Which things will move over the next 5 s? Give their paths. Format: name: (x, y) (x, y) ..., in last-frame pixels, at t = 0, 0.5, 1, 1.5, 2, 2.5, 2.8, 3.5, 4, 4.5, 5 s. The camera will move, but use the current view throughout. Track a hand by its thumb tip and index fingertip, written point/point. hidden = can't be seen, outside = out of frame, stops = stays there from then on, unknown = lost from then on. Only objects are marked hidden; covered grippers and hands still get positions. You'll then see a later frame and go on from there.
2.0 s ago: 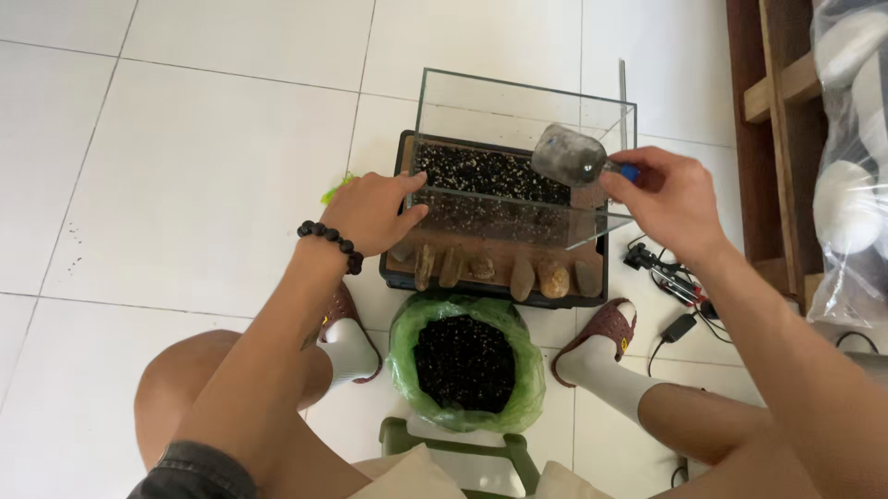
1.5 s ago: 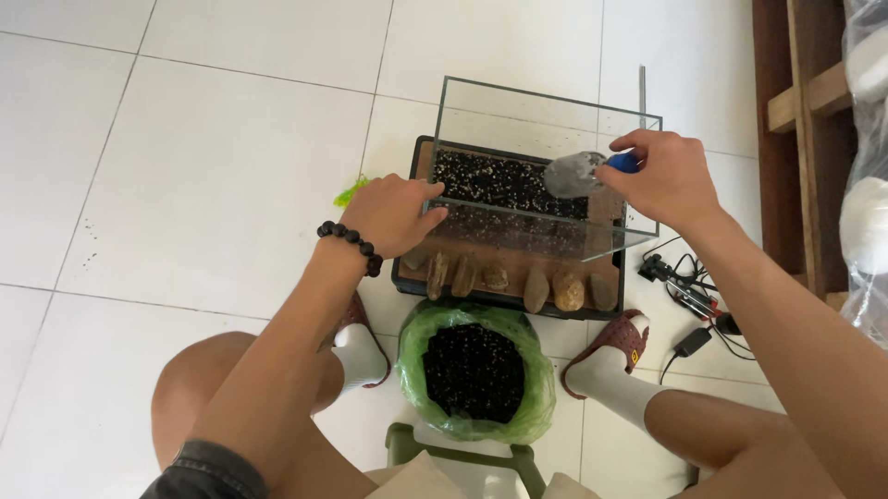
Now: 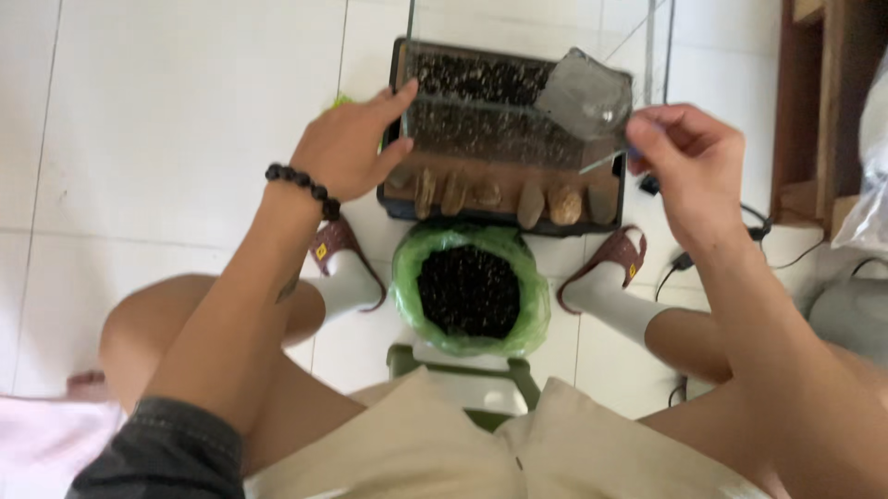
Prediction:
clear plastic bottle scoop with blue cap: (590, 100) (510, 306) (490, 308) (499, 313) (589, 147) (497, 28) (489, 28) (610, 10) (642, 45) (628, 74) (614, 77)
left hand: (406, 140)/(414, 81) (413, 143)/(409, 118) (412, 139)/(411, 82) (418, 138)/(416, 81) (418, 122)/(411, 82) (414, 91)/(409, 94) (414, 88)/(409, 89) (413, 85)/(396, 116) (409, 72)/(416, 64) (405, 77)/outside (411, 76)/(393, 47)
right hand: (639, 113)/(642, 123) (532, 318)/(539, 305) (508, 322)/(521, 322) (515, 334)/(512, 313) (569, 203)/(578, 165) (526, 53)/(540, 36) (517, 50)/(529, 34) (642, 36)/(651, 29) (680, 48)/(692, 53) (656, 64)/(666, 76) (655, 71)/(672, 73)

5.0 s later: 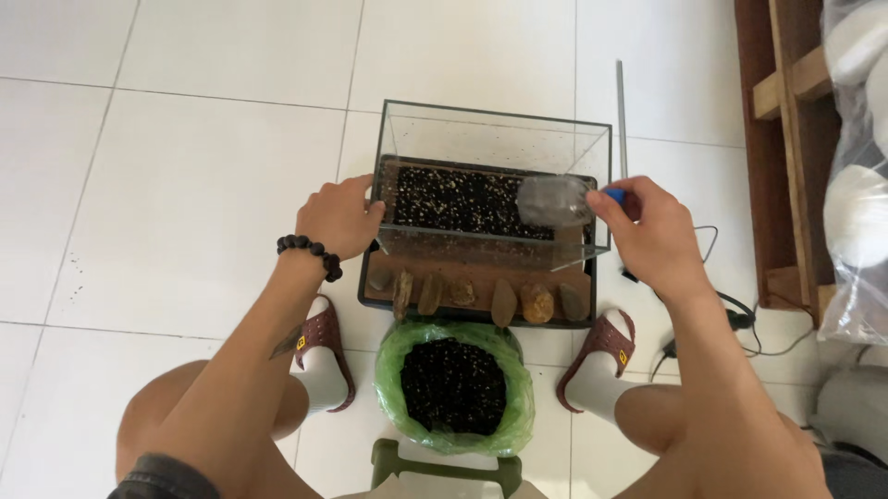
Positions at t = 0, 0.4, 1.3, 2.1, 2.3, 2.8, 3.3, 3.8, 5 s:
clear plastic bottle scoop with blue cap: (561, 201) (554, 210) (555, 203) (571, 210) (563, 202) (566, 189) (580, 200) (506, 339) (453, 395)
left hand: (378, 204)/(365, 177) (378, 199)/(366, 170) (375, 205)/(362, 174) (373, 203)/(358, 205) (374, 203)/(358, 203) (378, 202)/(362, 201) (402, 197)/(397, 137) (378, 226)/(373, 227) (374, 348)/(384, 320)
right hand: (593, 199)/(612, 196) (573, 196)/(594, 192) (579, 181)/(604, 183) (583, 189)/(614, 196) (590, 183)/(608, 191) (596, 183)/(615, 183) (612, 215)/(625, 212) (539, 374)/(527, 344) (468, 406)/(475, 388)

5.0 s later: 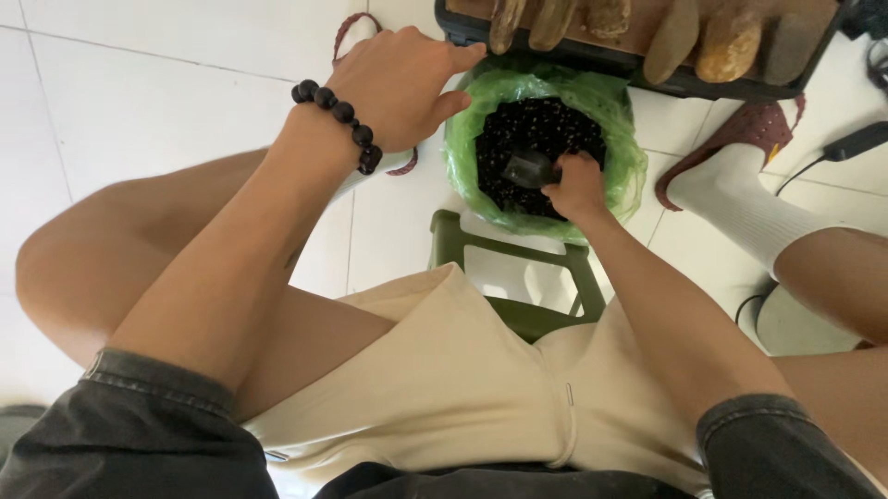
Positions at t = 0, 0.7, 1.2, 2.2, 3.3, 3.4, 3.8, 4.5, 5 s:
clear plastic bottle scoop with blue cap: (530, 171) (592, 130) outside outside outside outside outside outside outside
left hand: (462, 89)/(477, 45) (589, 21)/outside outside outside outside outside outside outside outside
right hand: (546, 185)/(558, 166) (578, 174)/(596, 137) outside outside outside outside outside outside outside

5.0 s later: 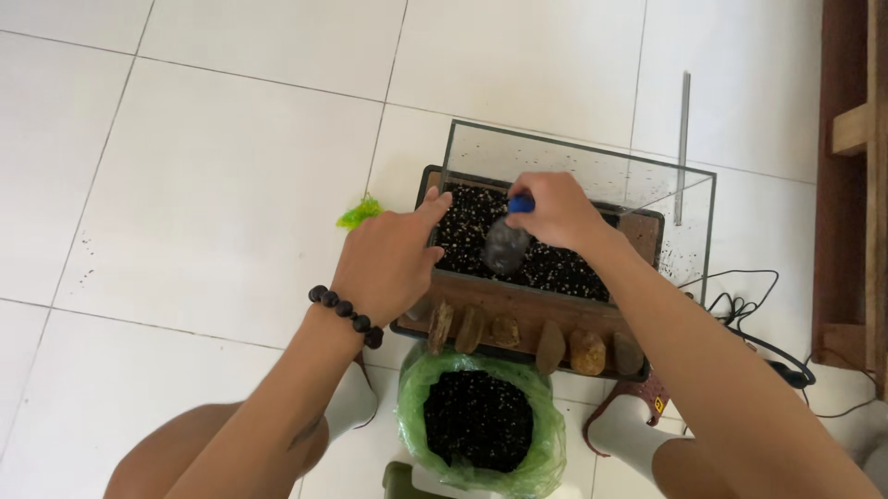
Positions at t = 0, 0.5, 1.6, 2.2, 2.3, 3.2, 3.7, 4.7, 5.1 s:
clear plastic bottle scoop with blue cap: (508, 241) (547, 233) (600, 239) (521, 247) (544, 254) (532, 242) (546, 240) (574, 403) (513, 429)
left hand: (431, 252)/(442, 199) (430, 254)/(444, 198) (430, 252)/(442, 203) (430, 251)/(441, 202) (430, 251)/(442, 203) (430, 253)/(441, 205) (434, 251)/(442, 202) (427, 357)/(418, 274) (423, 339)/(414, 277)
right hand: (512, 225)/(515, 200) (565, 238)/(577, 219) (619, 242)/(621, 230) (533, 241)/(537, 223) (547, 250)/(553, 235) (533, 231)/(556, 222) (554, 239)/(549, 215) (602, 440)/(615, 410) (535, 450)/(538, 431)

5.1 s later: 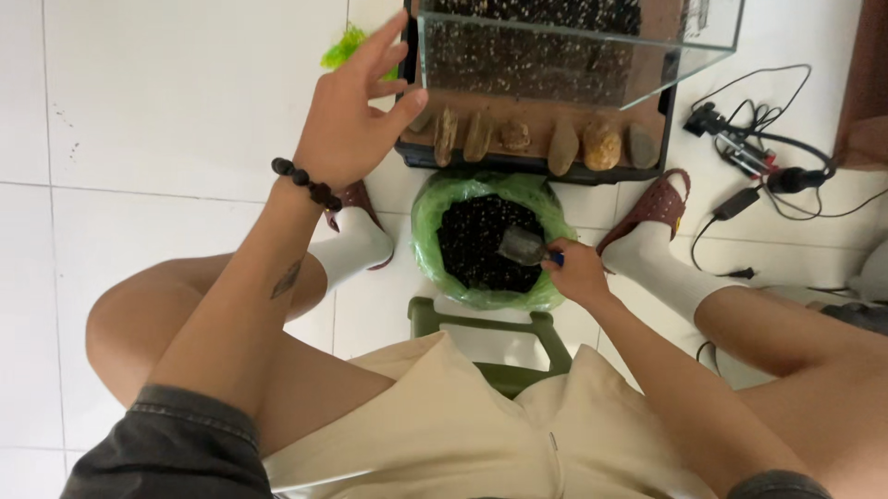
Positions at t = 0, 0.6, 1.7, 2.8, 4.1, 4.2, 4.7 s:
clear plastic bottle scoop with blue cap: (524, 247) (498, 248) (627, 32) outside (491, 242) (491, 241) (509, 247)
left hand: (422, 94)/(403, 15) (441, 73)/outside (436, 44)/(436, 6) (430, 51)/(434, 14) (438, 47)/(435, 10) (439, 45)/(434, 9) (443, 60)/(434, 17)
right hand: (546, 260)/(549, 246) (514, 259)/(526, 261) (636, 108)/(639, 66) outside (507, 253)/(513, 240) (511, 257)/(515, 247) (518, 271)/(523, 252)

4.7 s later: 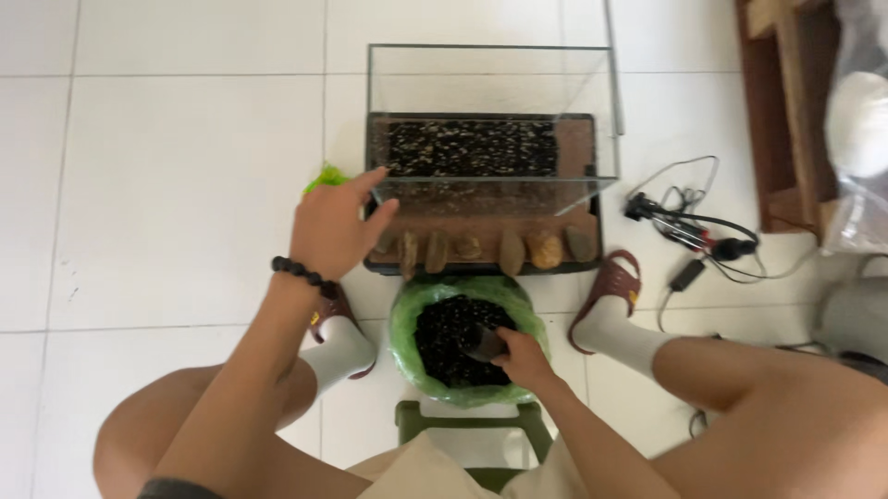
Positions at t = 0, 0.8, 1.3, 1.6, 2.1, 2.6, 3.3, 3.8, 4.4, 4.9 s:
clear plastic bottle scoop with blue cap: (483, 342) (545, 193) (539, 120) (534, 155) (563, 132) (501, 333) (479, 330) (482, 355) (540, 143) (536, 123)
left hand: (390, 206)/(381, 173) (383, 202)/(365, 154) (385, 209)/(383, 169) (378, 196)/(382, 167) (386, 207)/(385, 169) (401, 229)/(393, 166) (401, 223)/(394, 166) (410, 223)/(394, 163) (392, 191)/(388, 163) (387, 191)/(385, 161)
right hand: (494, 365)/(496, 345) (528, 254)/(547, 226) (573, 125)/(578, 94) (556, 148)/(558, 125) (598, 163)/(609, 149) (520, 346)/(530, 339) (496, 341)/(503, 340) (494, 378)/(488, 359) (581, 170)/(580, 156) (554, 118)/(572, 101)

